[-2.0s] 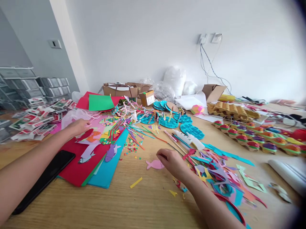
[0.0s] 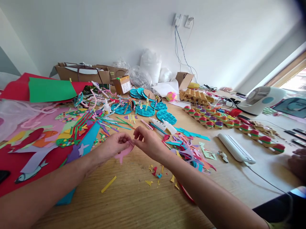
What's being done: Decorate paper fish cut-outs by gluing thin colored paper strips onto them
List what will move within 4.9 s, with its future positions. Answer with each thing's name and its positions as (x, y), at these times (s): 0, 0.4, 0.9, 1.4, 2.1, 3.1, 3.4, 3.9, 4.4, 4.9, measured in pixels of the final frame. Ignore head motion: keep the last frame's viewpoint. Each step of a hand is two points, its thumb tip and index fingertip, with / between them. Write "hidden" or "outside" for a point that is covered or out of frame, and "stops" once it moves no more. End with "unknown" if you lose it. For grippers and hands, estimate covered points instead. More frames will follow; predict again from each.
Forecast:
pink paper fish cut-out: (126, 150) (126, 148) (128, 167) (130, 167) (133, 168) (130, 168) stops
white glue bottle: (158, 125) (158, 125) (158, 125) (158, 125) (156, 121) (129, 165) hidden (137, 158) (132, 163) (127, 168)
left hand: (134, 145)/(132, 144) (127, 147)/(124, 144) (118, 161)/(124, 163) unknown
right hand: (131, 144)/(133, 142) (130, 152)/(132, 153) (137, 162)/(136, 165) (156, 126)/(155, 128) (160, 127)/(160, 125) (147, 152)/(141, 144) (139, 159)/(138, 146) (131, 152)/(135, 150) (127, 161)/(132, 156) (126, 162)/(130, 160)

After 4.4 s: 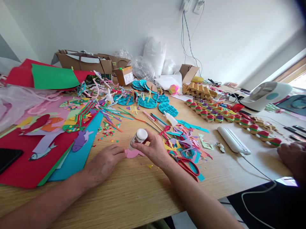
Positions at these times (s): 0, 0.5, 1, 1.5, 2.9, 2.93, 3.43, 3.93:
white glue bottle: (139, 139) (136, 141) (134, 142) stops
right hand: (131, 145)/(135, 142) (130, 145)/(133, 144) (130, 147)/(132, 146) stops

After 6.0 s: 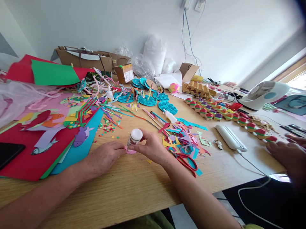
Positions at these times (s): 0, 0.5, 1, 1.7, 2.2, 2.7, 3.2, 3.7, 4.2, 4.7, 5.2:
white glue bottle: (134, 138) (134, 139) (135, 139) (135, 138) (135, 137) (138, 136) (138, 135) (139, 135) (140, 136) stops
right hand: (129, 146)/(132, 141) (128, 148)/(132, 143) (129, 149)/(131, 144) (129, 147)/(131, 143) (129, 146)/(131, 141) (131, 145)/(135, 142) (132, 143)/(135, 138) (133, 143)/(136, 140) (134, 143)/(138, 142) (133, 146)/(137, 143) (132, 148)/(136, 144)

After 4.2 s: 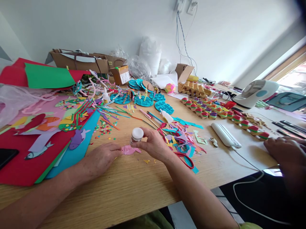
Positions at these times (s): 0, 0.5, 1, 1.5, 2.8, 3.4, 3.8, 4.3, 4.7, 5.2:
white glue bottle: (136, 136) (135, 138) (136, 138) (131, 141) (137, 136) (134, 140) (136, 139) (139, 135) stops
right hand: (130, 143)/(134, 142) (129, 147)/(134, 144) (129, 148)/(132, 145) (126, 150)/(130, 145) (132, 144)/(136, 142) (130, 148)/(133, 144) (131, 147)/(134, 143) (133, 145)/(136, 141) (132, 144)/(134, 140) (131, 143)/(134, 139)

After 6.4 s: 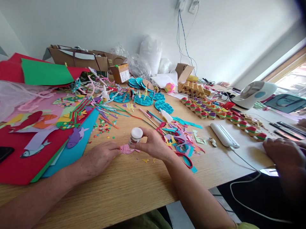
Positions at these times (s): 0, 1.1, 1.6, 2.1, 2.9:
right hand: (129, 148)/(133, 143) (130, 143)/(133, 138) (123, 144)/(127, 139) (122, 147)/(126, 143) (130, 145)/(132, 142)

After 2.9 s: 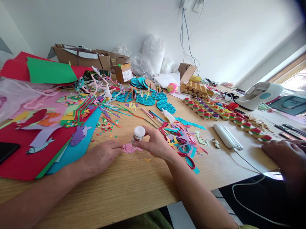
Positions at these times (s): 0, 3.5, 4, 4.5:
white glue bottle: (138, 134) (135, 136) (137, 135) (145, 127)
right hand: (132, 144)/(135, 141) (129, 147)/(133, 143) (131, 144)/(134, 140) (141, 131)/(144, 127)

